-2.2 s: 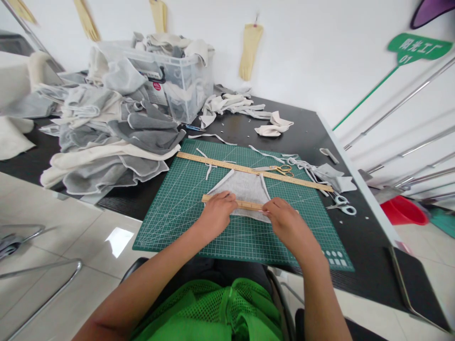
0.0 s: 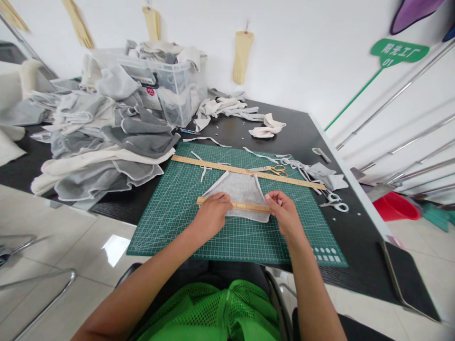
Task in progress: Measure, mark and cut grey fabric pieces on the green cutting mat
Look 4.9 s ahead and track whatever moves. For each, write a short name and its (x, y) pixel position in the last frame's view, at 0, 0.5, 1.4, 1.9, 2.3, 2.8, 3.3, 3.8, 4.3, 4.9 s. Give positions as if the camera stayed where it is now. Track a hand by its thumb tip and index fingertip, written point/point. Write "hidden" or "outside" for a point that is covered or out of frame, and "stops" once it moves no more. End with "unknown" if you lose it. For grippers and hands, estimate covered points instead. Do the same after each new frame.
short wooden ruler: (245, 207) (245, 206) (244, 206) (246, 202) (248, 192) (282, 168) (297, 175) (300, 181) (297, 175) (299, 182)
grey trapezoid fabric piece: (238, 193) (238, 193) (238, 193) (239, 192) (234, 202) (234, 201) (242, 212) stops
left hand: (223, 210)/(231, 214) (223, 210)/(231, 214) (225, 209)/(231, 211) (240, 223)/(243, 220) (244, 224)/(231, 221) (241, 223)/(238, 199) (240, 227)/(242, 212) (240, 220)/(242, 207) (239, 220)/(242, 207) (240, 219)/(245, 204)
right hand: (266, 196)/(268, 199) (263, 199)/(264, 202) (271, 212)/(271, 208) (272, 211)/(278, 211) (272, 206)/(273, 210) (293, 190)/(292, 202) (308, 187)/(305, 194) (283, 187)/(281, 189) (287, 174)/(285, 175) (273, 171)/(271, 165)

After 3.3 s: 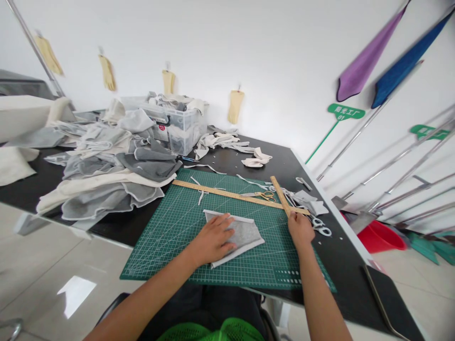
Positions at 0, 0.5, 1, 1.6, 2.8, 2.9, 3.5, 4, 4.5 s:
grey trapezoid fabric piece: (236, 235) (235, 233) (235, 233) (235, 233) (240, 229) (239, 228) (237, 217) (230, 217) (230, 217)
gold-handled scissors: (261, 194) (261, 194) (261, 194) (261, 194) (261, 195) (261, 192) (252, 198) (241, 210) (240, 224)
left hand: (235, 247)/(236, 234) (234, 241)/(236, 228) (233, 241)/(236, 228) (235, 241)/(239, 226) (234, 250)/(237, 233) (233, 245)/(233, 236) (234, 251)/(234, 233) (229, 247)/(231, 232) (226, 266)/(234, 261)
right hand: (293, 211)/(291, 218) (272, 211)/(270, 213) (274, 199)/(273, 200) (263, 196)/(261, 191) (264, 196)/(263, 196) (264, 195)/(264, 194) (253, 204)/(251, 196) (245, 225)/(241, 208) (244, 226)/(239, 228)

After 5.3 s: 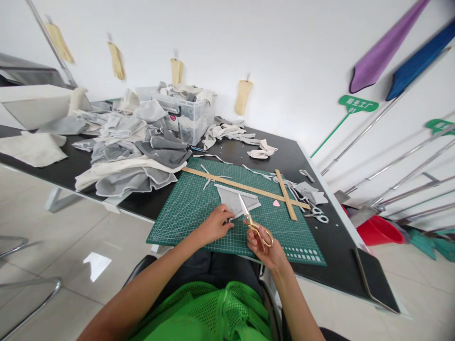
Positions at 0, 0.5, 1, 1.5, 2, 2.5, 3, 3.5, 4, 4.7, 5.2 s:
gold-handled scissors: (250, 222) (247, 270) (241, 278) (244, 270) (238, 262) (237, 263) (239, 263) (236, 261) (234, 256) (237, 258) (238, 261)
left hand: (234, 224)/(236, 219) (230, 222)/(237, 220) (229, 231)/(238, 230) (230, 235)/(238, 230) (229, 235)/(237, 229) (230, 236)/(240, 221) (229, 234)/(229, 233) (225, 234)/(228, 237) (228, 237)/(230, 242) (233, 230)/(237, 230) (231, 236)/(234, 231)
right hand: (259, 227)/(250, 222) (261, 281)/(247, 270) (249, 295)/(236, 279) (248, 281)/(243, 280) (238, 273)/(233, 271) (237, 276)/(231, 270) (241, 276)/(233, 275) (236, 274)/(233, 277) (235, 266)/(232, 272) (238, 271)/(236, 278) (241, 275)/(237, 283)

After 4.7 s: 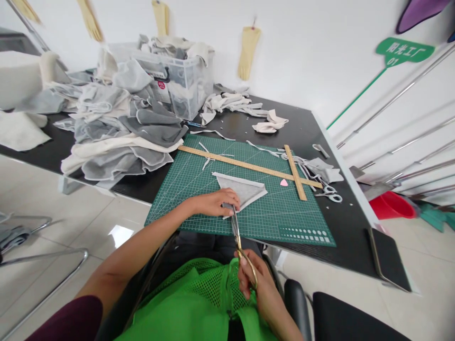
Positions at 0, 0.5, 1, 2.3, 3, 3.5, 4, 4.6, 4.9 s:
left hand: (234, 215)/(240, 215) (233, 220)/(236, 215) (234, 226)/(242, 219) (235, 225)/(241, 219) (235, 225)/(240, 218) (234, 232)/(235, 217) (236, 241)/(235, 224) (237, 238)/(235, 223) (236, 228)/(236, 225)
right hand: (240, 257)/(238, 262) (243, 262)/(239, 268) (244, 263)/(240, 266) (249, 260)/(245, 268) (248, 251)/(245, 259) (247, 253)/(245, 261) (247, 255)/(246, 263) (247, 257)/(246, 265) (246, 259)/(246, 266)

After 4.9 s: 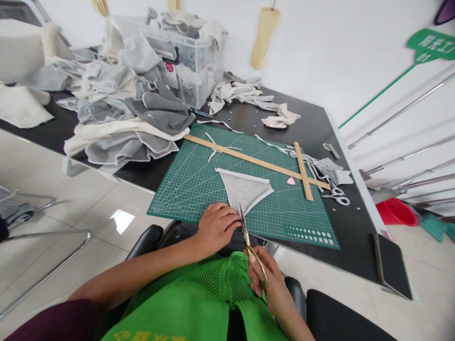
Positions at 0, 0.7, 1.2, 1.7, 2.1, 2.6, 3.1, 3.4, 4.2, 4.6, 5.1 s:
left hand: (240, 223)/(241, 220) (237, 222)/(243, 222) (237, 222)/(244, 223) (237, 222)/(243, 224) (238, 223)/(243, 223) (237, 223)/(243, 223) (239, 223)/(242, 223) (239, 223)/(243, 222) (238, 223)/(242, 223) (238, 223)/(242, 222) (239, 233)/(235, 208)

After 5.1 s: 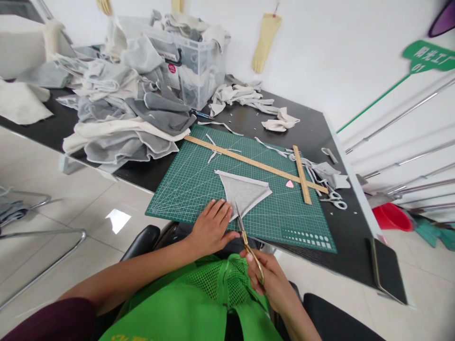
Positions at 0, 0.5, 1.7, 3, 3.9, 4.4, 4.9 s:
gold-handled scissors: (244, 236) (243, 231) (242, 226) (242, 228) (237, 220) stops
right hand: (248, 253)/(246, 266) (247, 241)/(242, 252) (246, 238)/(243, 249) (244, 243)/(245, 257) (241, 229)/(237, 241) (242, 231)/(239, 241) (240, 234)/(241, 247)

